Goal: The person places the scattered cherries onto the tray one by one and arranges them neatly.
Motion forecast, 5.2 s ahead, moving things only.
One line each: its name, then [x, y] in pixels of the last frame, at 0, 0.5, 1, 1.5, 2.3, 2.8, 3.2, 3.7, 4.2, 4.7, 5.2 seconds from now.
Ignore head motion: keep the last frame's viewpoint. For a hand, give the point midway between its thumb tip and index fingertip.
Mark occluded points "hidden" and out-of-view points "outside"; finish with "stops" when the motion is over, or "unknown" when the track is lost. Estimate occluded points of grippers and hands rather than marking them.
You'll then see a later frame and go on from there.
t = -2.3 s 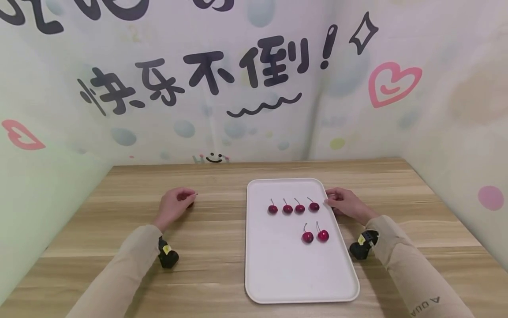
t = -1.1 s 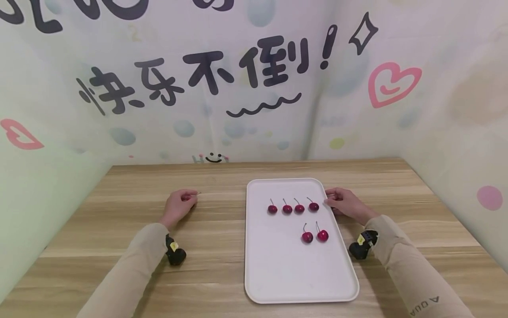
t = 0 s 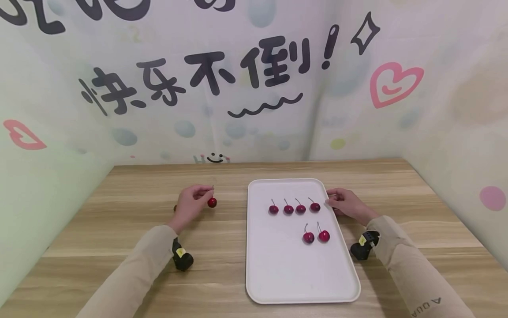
red cherry with stem: [212, 202] [238, 211] [266, 219] [281, 232] [291, 237] stops
left hand: [213, 190] [239, 197] [264, 206] [281, 218] [293, 224] [292, 225] [292, 226] [292, 226] [292, 226] [291, 226] [273, 216]

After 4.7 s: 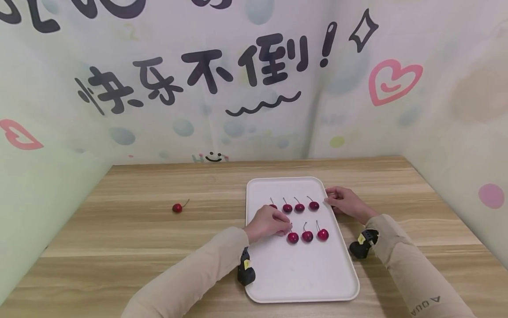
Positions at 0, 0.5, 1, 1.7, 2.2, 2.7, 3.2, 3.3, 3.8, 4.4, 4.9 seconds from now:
red cherry with stem: [177, 208] [177, 208] [177, 208] [177, 208] [177, 208] hidden hidden hidden [189, 217] [209, 219] [231, 222]
left hand: [290, 225] [271, 215] [233, 203] [194, 195] [189, 203] [189, 205] [191, 204] [191, 203] [196, 204] [211, 205] [232, 207]

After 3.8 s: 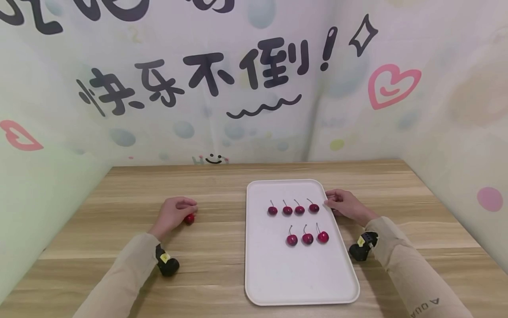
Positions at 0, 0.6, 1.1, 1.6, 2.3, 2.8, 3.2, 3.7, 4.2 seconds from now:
red cherry with stem: [189, 219] [210, 220] [231, 224] [248, 231] [270, 238] stops
left hand: [196, 206] [211, 207] [233, 209] [251, 216] [273, 224] stops

